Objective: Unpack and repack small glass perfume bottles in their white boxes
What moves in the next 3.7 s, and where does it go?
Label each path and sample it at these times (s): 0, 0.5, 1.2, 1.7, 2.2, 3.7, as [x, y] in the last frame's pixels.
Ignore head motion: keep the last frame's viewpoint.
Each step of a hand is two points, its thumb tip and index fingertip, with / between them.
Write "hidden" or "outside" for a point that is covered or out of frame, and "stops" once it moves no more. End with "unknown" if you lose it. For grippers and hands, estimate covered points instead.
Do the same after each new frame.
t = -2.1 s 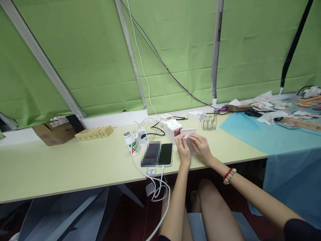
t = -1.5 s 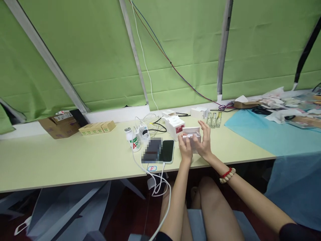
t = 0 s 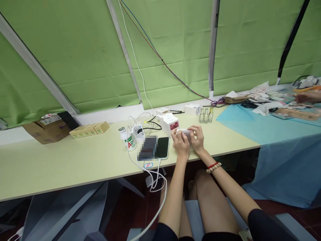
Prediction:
white perfume box with dark picture: [185, 137] [186, 135] [180, 130] [176, 129] stops
left hand: [183, 134]/[182, 131] [180, 132]/[179, 129] [174, 134]/[177, 133] [180, 135]/[171, 130] [188, 139]/[189, 133] [191, 128]/[193, 129]
right hand: [192, 131]/[188, 130] [185, 134]/[191, 124] [179, 139]/[183, 124] [181, 139]/[179, 137] [183, 138]/[182, 137] [188, 119]/[188, 116]

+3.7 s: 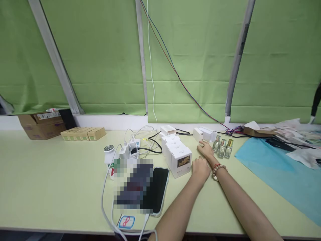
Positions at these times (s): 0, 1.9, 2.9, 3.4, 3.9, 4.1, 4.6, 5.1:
open white perfume box: [198, 135] [198, 143] [214, 135] [214, 135] [213, 135] [213, 136] [226, 140] [212, 142]
white cardboard box insert: [168, 130] [168, 130] [168, 130] [172, 127] [176, 130] [188, 119] [216, 130] [199, 145]
right hand: [199, 146]/[199, 142] [195, 144]/[204, 132] [202, 136]/[217, 127] [202, 136]/[215, 126] [202, 136]/[214, 126] [204, 136]/[215, 127] [225, 133]/[231, 131] [212, 137]/[218, 132]

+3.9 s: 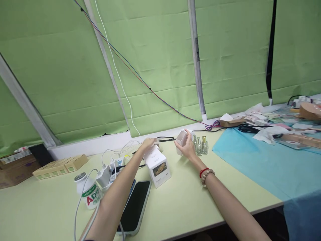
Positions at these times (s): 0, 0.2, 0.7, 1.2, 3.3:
open white perfume box: [182, 140] [183, 141] [195, 141] [187, 145] [186, 142]
white cardboard box insert: [154, 141] [161, 129] [180, 135] [176, 151] [177, 151]
left hand: [156, 139]/[156, 143] [162, 128]/[161, 125] [189, 156]/[183, 144] [177, 157]/[178, 146] [179, 157]/[171, 150]
right hand: [176, 142]/[186, 130] [177, 142]/[187, 131] [193, 135]/[200, 131] [184, 141]/[191, 134] [190, 135]/[191, 130]

